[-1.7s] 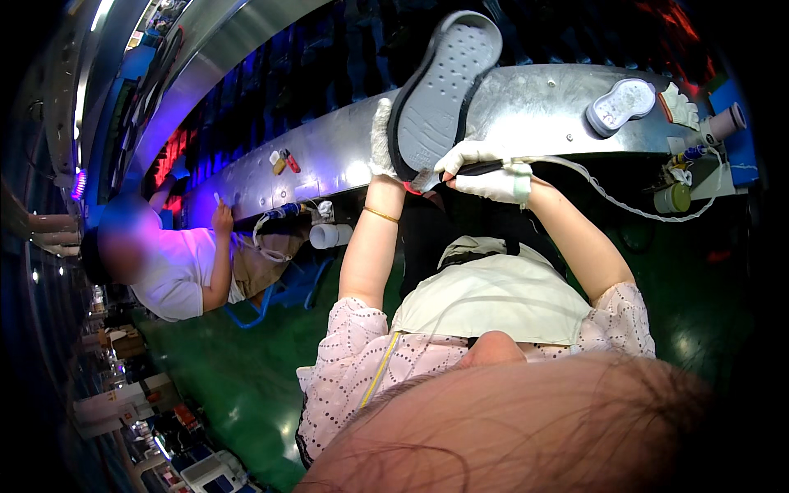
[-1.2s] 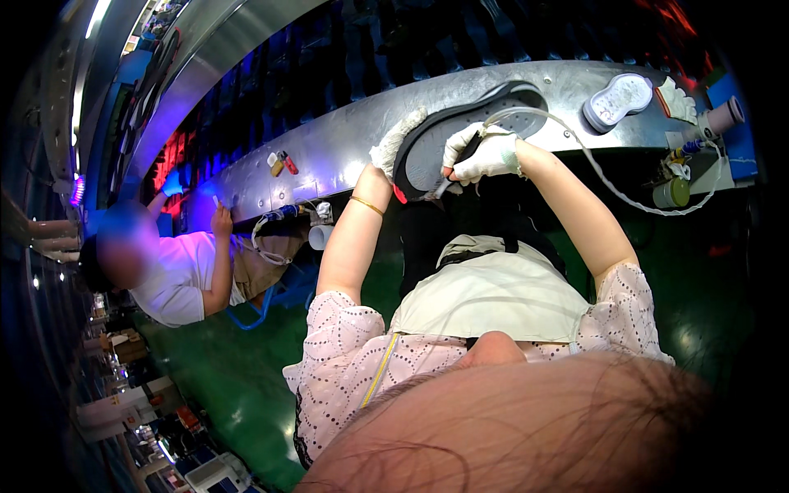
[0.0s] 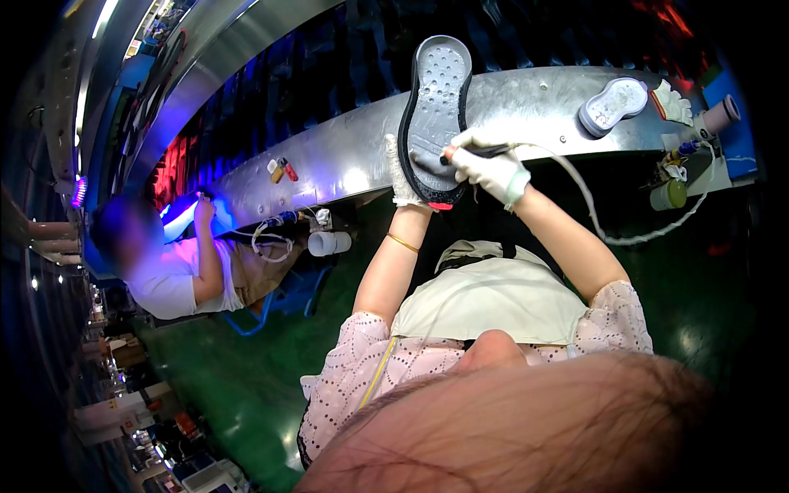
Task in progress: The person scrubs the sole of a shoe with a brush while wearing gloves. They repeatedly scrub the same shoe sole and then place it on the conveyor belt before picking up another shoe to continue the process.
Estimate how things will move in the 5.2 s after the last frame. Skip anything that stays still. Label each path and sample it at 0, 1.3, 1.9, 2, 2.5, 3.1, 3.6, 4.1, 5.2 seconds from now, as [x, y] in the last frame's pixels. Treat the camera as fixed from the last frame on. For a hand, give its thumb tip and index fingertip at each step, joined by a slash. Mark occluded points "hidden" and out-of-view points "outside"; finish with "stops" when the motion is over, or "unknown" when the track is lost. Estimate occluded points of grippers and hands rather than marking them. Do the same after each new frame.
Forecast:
black-handled brush with hose: [459, 155] [491, 115] [479, 143] [478, 154] [456, 150] [451, 136] [480, 66] [472, 126] [454, 159]
left hand: [385, 140]/[424, 120] [384, 145]/[428, 124] [376, 146]/[417, 119] [373, 147]/[413, 119] [374, 152]/[419, 125] [378, 150]/[431, 123] [378, 148]/[430, 116] [383, 149]/[425, 122] [374, 148]/[419, 126]
right hand: [447, 151]/[452, 156] [486, 116]/[484, 109] [461, 137]/[474, 145] [461, 149]/[472, 156] [444, 139]/[450, 146] [442, 124]/[447, 132] [470, 68]/[472, 66] [465, 115]/[466, 119] [436, 155]/[443, 163]

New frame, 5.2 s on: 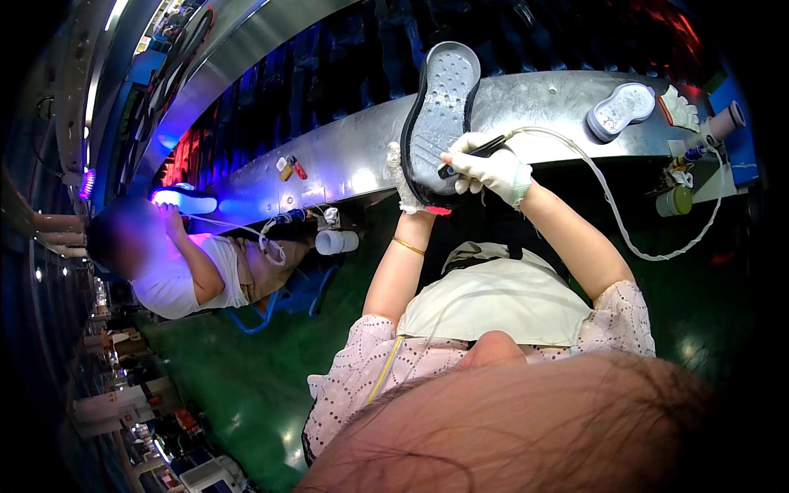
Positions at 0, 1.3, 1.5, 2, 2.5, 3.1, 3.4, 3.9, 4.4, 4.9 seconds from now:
grey and black shoe sole with red tip: [440, 123] [441, 126] [433, 129] [425, 113] [452, 119] outside stops
grey and black shoe sole with red tip: hidden hidden hidden hidden hidden [148, 65] [148, 65] [175, 40] [187, 72] [420, 143]
black-handled brush with hose: [464, 160] [474, 180] [458, 192] [478, 155] [466, 168] [552, 120] [555, 114] [550, 117] [534, 113] [544, 127]
left hand: [384, 148]/[430, 127] [383, 148]/[425, 126] [380, 151]/[420, 128] [369, 141]/[413, 119] [381, 124]/[421, 113] outside [250, 11]/[221, 1] [184, 62]/[178, 61] [281, 93]/[272, 101] [427, 150]/[399, 128]
right hand: [447, 156]/[452, 164] [461, 172]/[464, 179] [449, 183]/[450, 189] [483, 139]/[474, 144] [455, 158]/[458, 165] [572, 111]/[557, 109] [572, 104]/[560, 106] [561, 106]/[551, 109] [550, 100]/[538, 104] [554, 115]/[543, 113]

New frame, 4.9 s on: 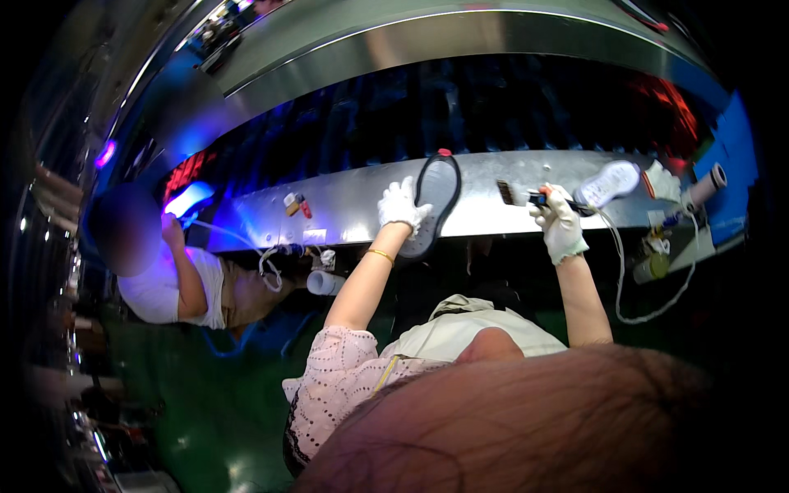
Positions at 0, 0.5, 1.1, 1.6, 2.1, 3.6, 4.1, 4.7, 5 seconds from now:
grey and black shoe sole with red tip: [432, 201] [446, 210] [435, 218] [403, 237] [398, 248] [436, 226] [437, 228] [466, 217] [486, 190]
black-handled brush with hose: [540, 198] [529, 194] [468, 185] [464, 229] [461, 219] [439, 217] [452, 232] [483, 241] [496, 232]
left hand: [431, 210]/[409, 186] [453, 211]/[448, 206] [390, 206]/[430, 189] [383, 202]/[422, 178] [381, 202]/[415, 178] [388, 211]/[422, 194] [386, 206]/[419, 193] [416, 209]/[444, 208] [422, 189]/[452, 187]
right hand: [550, 188]/[541, 186] [536, 185]/[530, 184] [462, 185]/[465, 177] [465, 230]/[461, 225] [467, 222]/[461, 216] [432, 220]/[431, 208] [448, 237]/[447, 230] [475, 241]/[477, 235] [482, 232]/[487, 227]

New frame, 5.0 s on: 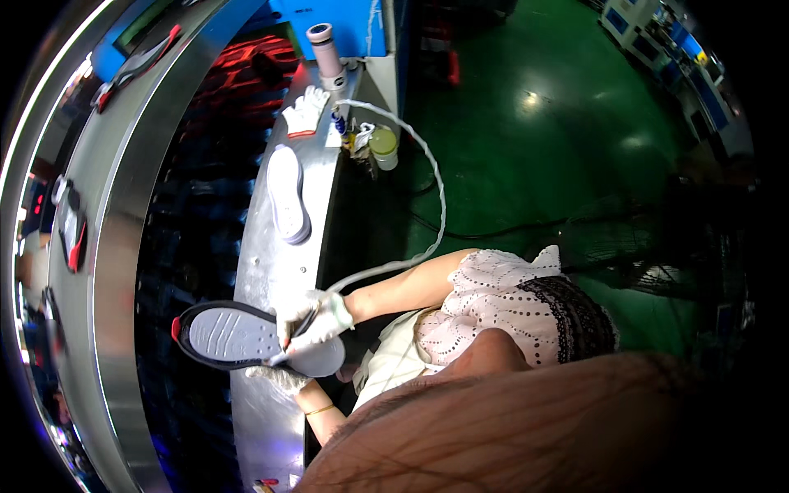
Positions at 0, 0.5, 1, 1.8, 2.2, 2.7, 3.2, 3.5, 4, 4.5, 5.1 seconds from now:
grey and black shoe sole with red tip: [253, 339] [239, 311] [231, 325] [235, 410] [219, 455] [220, 464] [206, 441] [212, 408] [227, 402] [230, 406] [228, 409]
black-handled brush with hose: [296, 335] [297, 303] [292, 314] [279, 383] [270, 421] [287, 420] [284, 399] [284, 398] [277, 395] [260, 381] [254, 389]
left hand: [250, 371]/[255, 337] [241, 333]/[249, 302] [230, 350]/[234, 319] [238, 452]/[207, 396] [247, 483]/[202, 422] [246, 491]/[199, 430] [228, 477]/[203, 401] [210, 432]/[211, 395] [199, 403]/[211, 384] [207, 408]/[218, 391] [207, 421]/[216, 394]
right hand: [292, 350]/[289, 344] [289, 323]/[284, 312] [286, 328]/[281, 320] [284, 390]/[279, 386] [273, 430]/[267, 425] [286, 423]/[283, 419] [288, 400]/[281, 399] [294, 400]/[290, 403] [286, 399]/[283, 401] [275, 385]/[271, 387] [267, 390]/[264, 391]

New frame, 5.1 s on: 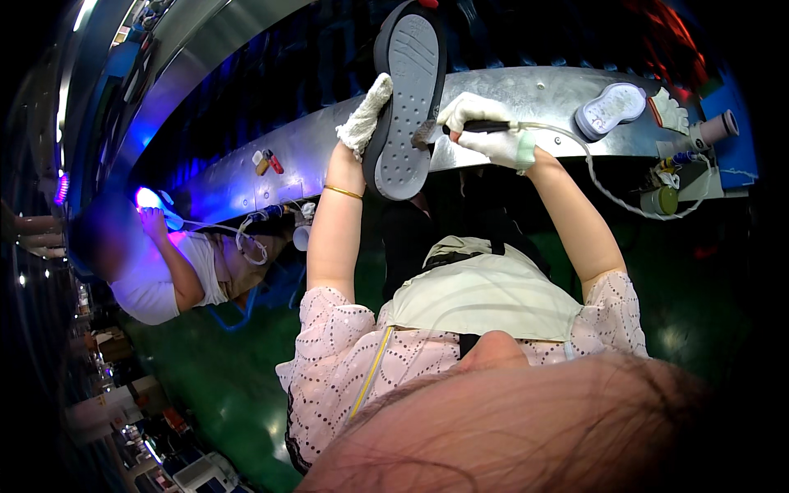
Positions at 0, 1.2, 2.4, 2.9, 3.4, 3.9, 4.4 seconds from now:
grey and black shoe sole with red tip: [407, 101] [372, 88] [374, 114] [369, 104] [418, 177] [449, 161] [429, 148]
black-handled brush with hose: [462, 127] [466, 148] [431, 164] [480, 116] [469, 143] [463, 138] [463, 156]
left hand: [384, 81]/[413, 84] [334, 104]/[389, 77] [339, 141]/[404, 92] [324, 131]/[357, 98] [386, 152]/[431, 142] [413, 137]/[452, 124] [386, 137]/[423, 118]
right hand: [466, 142]/[466, 139] [453, 157]/[453, 156] [419, 167]/[420, 159] [476, 109]/[474, 108] [463, 144]/[463, 136] [453, 137]/[454, 126] [453, 166]/[452, 152]

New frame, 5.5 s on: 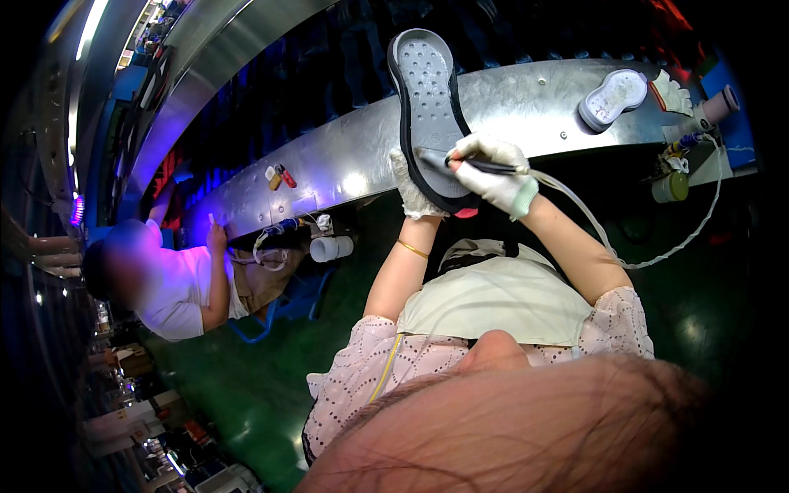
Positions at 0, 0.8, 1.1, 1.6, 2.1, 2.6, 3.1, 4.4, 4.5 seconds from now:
grey and black shoe sole with red tip: [433, 121] [409, 101] [404, 98] [412, 98] [423, 95] [465, 129] [466, 146] [451, 115] [447, 111]
black-handled brush with hose: [465, 163] [454, 187] [458, 180] [463, 170] [465, 167] [459, 173] [463, 165] [466, 131] [457, 151]
left hand: [384, 152]/[428, 123] [367, 146]/[416, 102] [362, 141]/[409, 99] [362, 133]/[396, 106] [360, 119]/[398, 100] [421, 111]/[444, 114] [436, 117]/[460, 130] [404, 136]/[443, 112] [401, 132]/[448, 120]
right hand: [457, 166]/[459, 157] [449, 191]/[448, 187] [449, 184]/[449, 178] [457, 169]/[456, 168] [465, 165]/[461, 162] [457, 183]/[449, 177] [464, 175]/[459, 169] [452, 122]/[455, 124] [442, 147]/[447, 149]

